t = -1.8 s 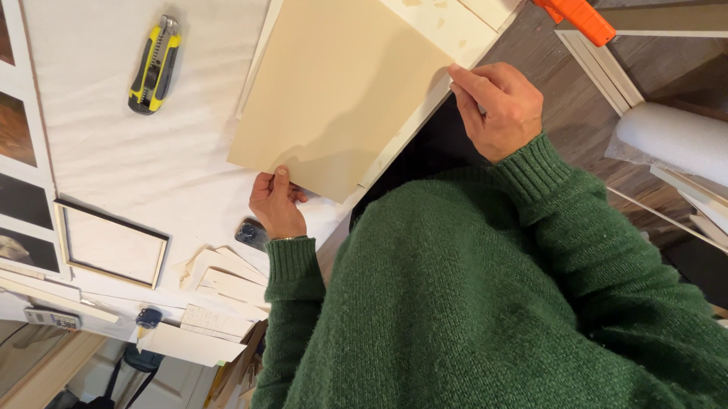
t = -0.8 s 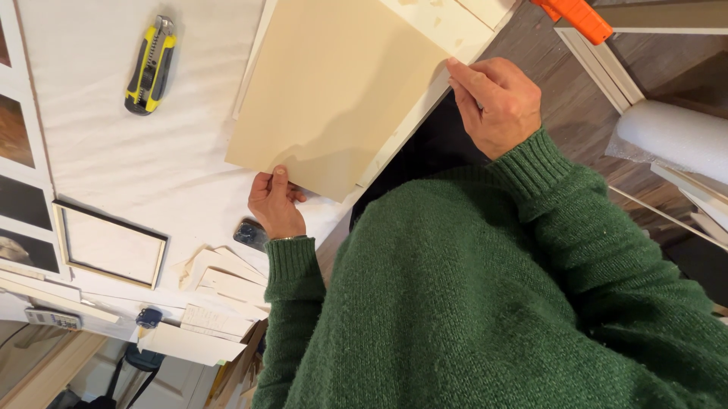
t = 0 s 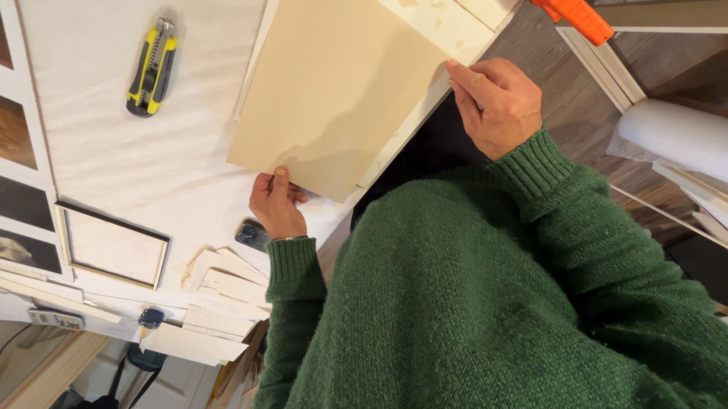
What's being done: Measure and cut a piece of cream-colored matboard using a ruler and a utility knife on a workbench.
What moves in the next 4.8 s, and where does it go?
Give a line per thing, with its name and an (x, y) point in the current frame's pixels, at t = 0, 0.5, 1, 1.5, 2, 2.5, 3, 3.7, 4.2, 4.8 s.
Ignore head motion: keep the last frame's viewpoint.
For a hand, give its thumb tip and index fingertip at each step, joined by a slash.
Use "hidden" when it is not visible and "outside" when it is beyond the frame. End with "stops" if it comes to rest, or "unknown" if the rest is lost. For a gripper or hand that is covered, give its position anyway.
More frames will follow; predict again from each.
cream matboard sheet: (334, 91) (335, 91) (336, 89) (335, 89) (335, 90) (335, 89) (336, 89) (341, 88) (346, 90) (350, 88)
left hand: (280, 166)/(285, 170) (280, 166)/(285, 169) (280, 164)/(285, 167) (280, 165)/(285, 166) (281, 164)/(287, 166) (283, 164)/(288, 167) (284, 165)/(287, 167) (302, 107)/(283, 84) (356, 6)/outside (348, 15)/outside
right hand: (455, 80)/(452, 62) (456, 80)/(453, 63) (456, 79)/(453, 62) (455, 79)/(452, 61) (454, 78)/(450, 61) (455, 78)/(450, 62) (450, 82)/(445, 67) (450, 96)/(448, 61) (449, 95)/(448, 60) (463, 78)/(463, 61)

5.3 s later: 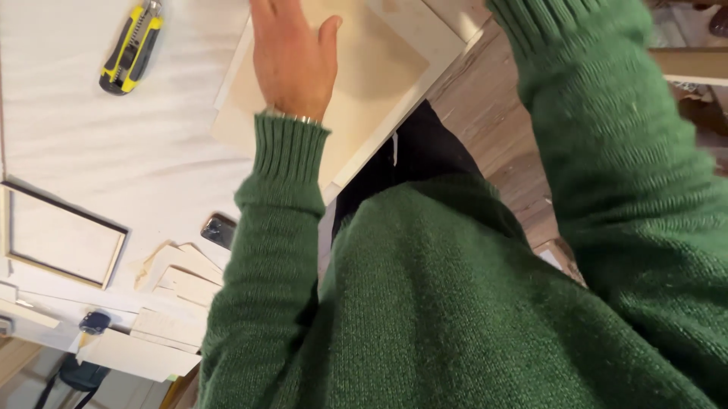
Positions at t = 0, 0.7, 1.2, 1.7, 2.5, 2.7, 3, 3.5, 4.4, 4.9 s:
cream matboard sheet: (337, 80) (313, 91) stops
yellow and black utility knife: (131, 48) (131, 48) (131, 48) (131, 48) (131, 48) (131, 48) (131, 48) (131, 48) (216, 125) (261, 166)
metal ruler: hidden (343, 64) (378, 52) (394, 48) (413, 42) (410, 49) (390, 62) (358, 56) (391, 48) (391, 48)
left hand: (337, 20)/outside (281, 120)/(251, 94) (289, 122)/(261, 94) (291, 124)/(266, 100) (289, 128)/(266, 105) (267, 154)/(245, 135) (237, 197)/(210, 193) (245, 192)/(216, 184) (193, 53)/(148, 28) (311, 155)/(237, 144)

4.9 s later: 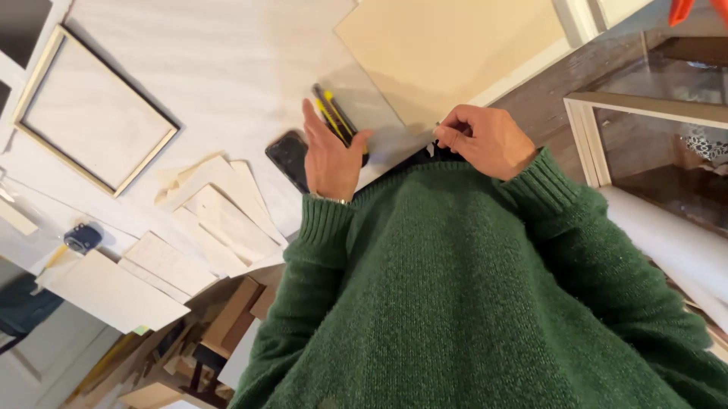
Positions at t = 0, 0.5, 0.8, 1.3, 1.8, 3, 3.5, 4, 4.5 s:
yellow and black utility knife: (338, 119) (372, 160) (372, 160) (372, 160) (396, 68) outside outside outside outside
metal ruler: (578, 18) (578, 18) (578, 18) (578, 18) (578, 18) (578, 18) (578, 18) (578, 18) outside
left hand: (365, 129)/(296, 99) (341, 76)/(313, 38) (370, 31)/outside (289, 150)/(270, 150) (398, 123)/(367, 100) outside outside outside outside
right hand: (438, 131)/(444, 135) (558, 81)/(559, 83) (669, 20)/(703, 14) (574, 63)/(578, 62) (443, 107)/(429, 76) outside outside outside outside

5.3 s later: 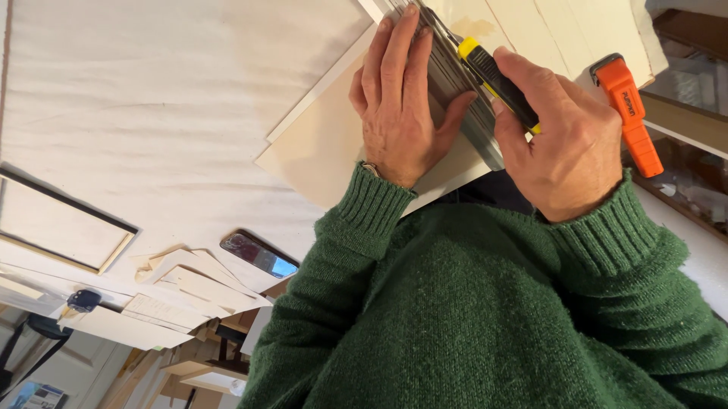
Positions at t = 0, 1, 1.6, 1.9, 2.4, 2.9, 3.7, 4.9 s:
yellow and black utility knife: (498, 83) (585, 205) (584, 206) (588, 204) (590, 204) (608, 195) (512, 95) hidden
metal ruler: (453, 77) (473, 89) (469, 91) (468, 89) (464, 91) (464, 100) (461, 80) (478, 95)
left hand: (468, 90)/(422, 30) (502, 104)/(483, 49) (497, 105)/(482, 56) (497, 104)/(477, 58) (496, 105)/(474, 59) (491, 103)/(470, 56) (498, 98)/(445, 42) (497, 110)/(455, 48)
right hand: (499, 102)/(505, 49) (590, 225)/(611, 192) (589, 224)/(608, 194) (599, 223)/(613, 191) (607, 226)/(614, 189) (609, 213)/(626, 181) (525, 117)/(537, 73) unknown

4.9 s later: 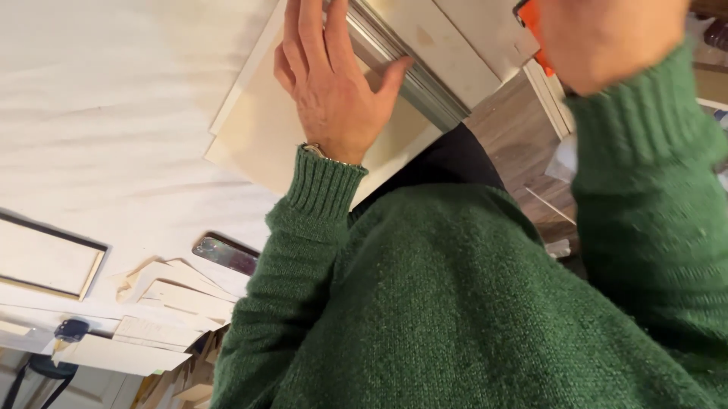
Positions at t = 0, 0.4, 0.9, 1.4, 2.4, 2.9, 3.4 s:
metal ruler: (387, 48) (398, 67) (409, 75) (399, 72) (379, 49) (379, 49) (390, 49)
orange clamp: (535, 28) (559, 52) (530, 124) (466, 135) (462, 130) (460, 131) (468, 150)
left hand: (404, 57)/outside (411, 62)/(342, 8) (408, 62)/(342, 24) (408, 62)/(340, 25) (406, 58)/(332, 1) (408, 59)/(333, 2) (413, 54)/outside

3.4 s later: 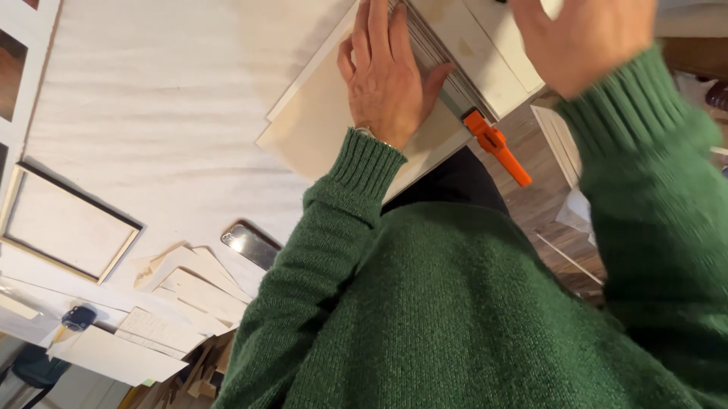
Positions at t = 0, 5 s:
right hand: (526, 16)/(549, 0) (476, 1)/outside

